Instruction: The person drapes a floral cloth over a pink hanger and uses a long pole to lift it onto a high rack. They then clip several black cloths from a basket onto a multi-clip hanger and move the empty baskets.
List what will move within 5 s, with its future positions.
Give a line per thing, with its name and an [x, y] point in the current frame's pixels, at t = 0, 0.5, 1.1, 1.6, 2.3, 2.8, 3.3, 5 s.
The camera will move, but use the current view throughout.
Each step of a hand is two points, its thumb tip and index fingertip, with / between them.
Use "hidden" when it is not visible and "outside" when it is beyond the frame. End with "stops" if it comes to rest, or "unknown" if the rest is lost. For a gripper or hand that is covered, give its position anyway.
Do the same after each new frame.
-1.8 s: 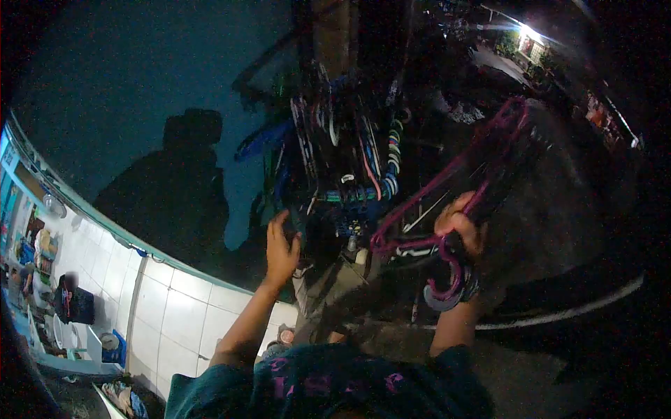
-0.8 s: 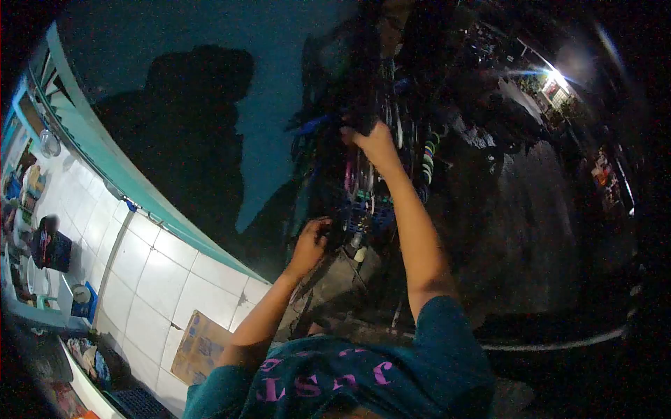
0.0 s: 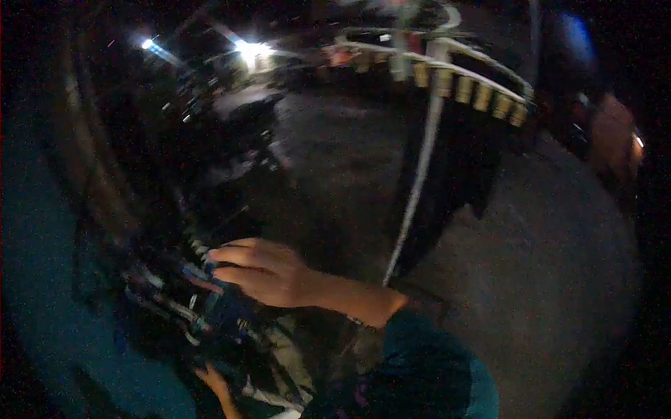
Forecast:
white multi-clip hanger: [435, 65] [439, 57] [422, 124] [276, 399] hidden hidden hidden hidden
left hand: [204, 360]/[195, 359] [276, 359]/[272, 349] [286, 359]/[285, 354] outside outside unknown
right hand: [236, 283]/[219, 271] [489, 58]/[502, 42] [483, 147]/[488, 137] [252, 346]/[240, 348] unknown

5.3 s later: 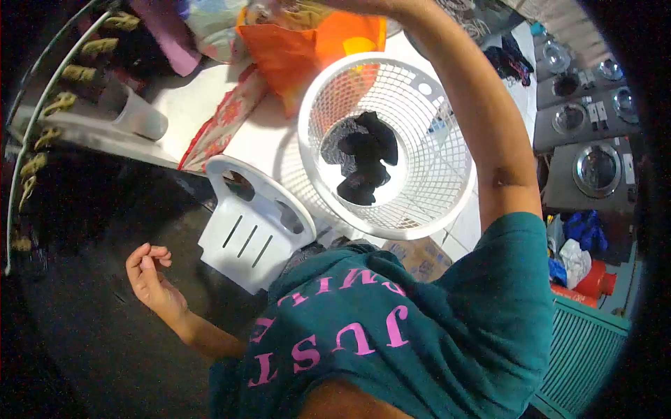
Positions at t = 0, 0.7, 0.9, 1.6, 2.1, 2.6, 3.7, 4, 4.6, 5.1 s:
white multi-clip hanger: [31, 115] [31, 115] [31, 115] [31, 115] [31, 115] [31, 115] [16, 154] [14, 157] [17, 147] [17, 147]
black sock: [360, 186] [359, 185] [365, 167] [309, 133] [264, 163] [204, 167] [172, 71] [176, 74] [154, 134] [154, 134]
black sock: hidden hidden hidden hidden hidden hidden hidden hidden [374, 129] [366, 152]

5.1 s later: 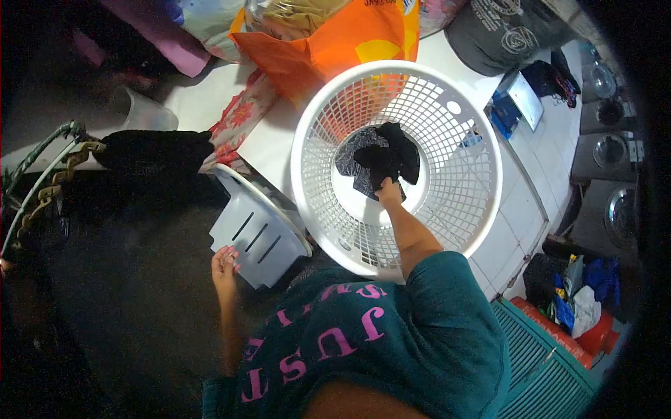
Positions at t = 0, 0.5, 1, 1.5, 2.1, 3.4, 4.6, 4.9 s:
white multi-clip hanger: [23, 189] [23, 189] [23, 189] [23, 189] [23, 189] [25, 196] [34, 172] [38, 167]
black sock: [380, 168] [377, 163] [242, 235] [174, 235] [174, 263] [121, 198] stops
left hand: [229, 256]/[225, 246] [253, 241]/[255, 230] [252, 216]/[293, 213] [146, 248]/[148, 228] [157, 249]/[132, 236] [79, 201]/[78, 194] [75, 206]/[69, 205] [74, 210]/[67, 211]
right hand: [376, 192]/[384, 185] [385, 178]/[391, 173] [265, 172]/[284, 148] [231, 203]/[231, 186] [139, 256]/[131, 244] [54, 206]/[48, 184] [52, 200]/[50, 181] [52, 198]/[52, 177]

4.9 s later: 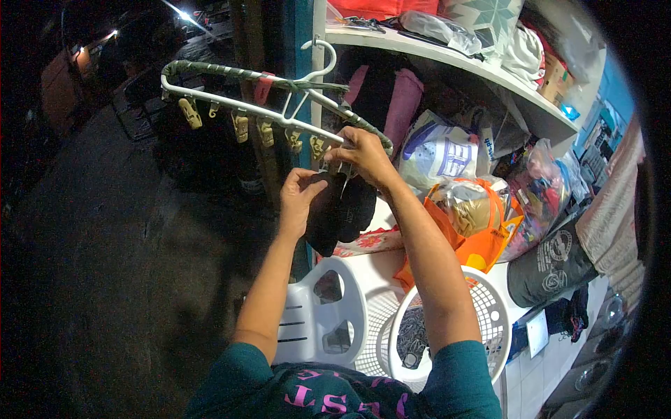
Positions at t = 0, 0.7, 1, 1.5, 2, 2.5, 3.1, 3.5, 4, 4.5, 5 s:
white multi-clip hanger: [291, 107] [285, 107] [305, 112] [246, 72] stops
black sock: [325, 215] [332, 220] [334, 222] [312, 191] stops
black sock: hidden hidden [471, 325] [442, 337] [450, 336] [451, 313] [381, 296] [359, 295] [356, 289] [341, 282] [288, 253]
left hand: [324, 183]/[316, 175] [317, 173]/[313, 164] [327, 207]/[319, 194] [307, 313]/[302, 305] [351, 315]/[347, 306] [428, 293]/[442, 302] [372, 298]/[384, 286] [359, 310]/[367, 297] [361, 308]/[365, 284] [293, 261]/[299, 253] [280, 250]/[279, 239]
right hand: [329, 157]/[337, 148] [327, 159]/[333, 143] [391, 229]/[391, 202] [430, 351]/[432, 349] [454, 346]/[453, 349] [464, 315]/[464, 309] [396, 310]/[401, 299] [373, 307]/[375, 294] [377, 305]/[383, 288] [398, 316]/[406, 307] [359, 248]/[355, 230]

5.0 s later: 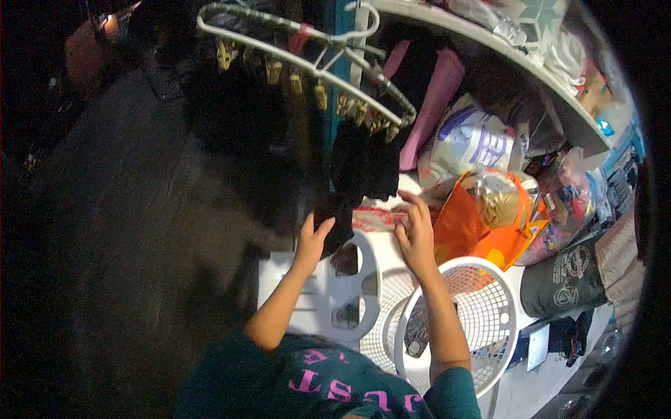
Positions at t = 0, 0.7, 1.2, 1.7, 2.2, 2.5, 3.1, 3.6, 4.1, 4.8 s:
white multi-clip hanger: [323, 63] [323, 60] [330, 63] [329, 64] [329, 64] [330, 64] [342, 75] stops
black sock: [333, 222] [322, 160] [326, 160] [327, 160] [327, 160] [329, 160] [328, 182] hidden hidden hidden
black sock: [452, 312] [452, 312] [452, 312] [452, 312] [452, 312] [452, 312] [452, 312] [452, 312] [446, 316] [435, 289]
left hand: [330, 218]/[327, 209] [309, 144]/[307, 128] [311, 140]/[307, 122] [311, 135]/[308, 119] [315, 133]/[312, 112] [319, 134]/[315, 111] [325, 232]/[321, 222] [306, 294]/[306, 288] [272, 323]/[271, 317] [388, 254]/[405, 262]
right hand: [398, 224]/[398, 208] [313, 92]/[323, 83] [328, 88]/[335, 77] [327, 89]/[333, 79] [335, 91]/[335, 82] [335, 94]/[339, 83] [456, 234]/[451, 218] [456, 315]/[456, 313] [435, 326]/[434, 330] [431, 326]/[427, 317]

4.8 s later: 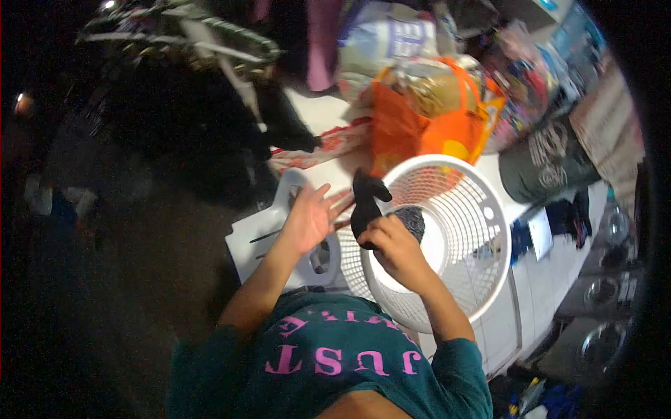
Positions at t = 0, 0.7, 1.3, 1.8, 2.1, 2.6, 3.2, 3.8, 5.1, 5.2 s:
white multi-clip hanger: [183, 37] [183, 37] [183, 37] [155, 21] [158, 27] [156, 32] [154, 37] [151, 38] [158, 37] [158, 37]
black sock: [366, 206] [272, 225] [185, 127] [166, 120] [164, 120] [168, 128] [160, 137] [163, 138] hidden hidden
gray patterned sock: [410, 222] [410, 222] [410, 222] [410, 222] [410, 222] [410, 222] [410, 222] hidden [417, 222] [426, 213]
left hand: [304, 183]/[335, 185] [225, 192]/[232, 183] [182, 149]/[175, 139] [148, 117]/[136, 107] [144, 109]/[129, 96] [145, 107]/[131, 102] [140, 111]/[121, 107] [144, 103]/[121, 98] [285, 242]/[284, 232] [302, 227]/[303, 217]
right hand: [378, 251]/[366, 242] [311, 266]/[308, 251] [154, 82]/[144, 57] [133, 62]/[123, 53] [135, 62]/[129, 52] [124, 63]/[126, 57] [119, 72]/[120, 61] [120, 78]/[121, 58] [438, 211]/[438, 209] [443, 188]/[442, 183]

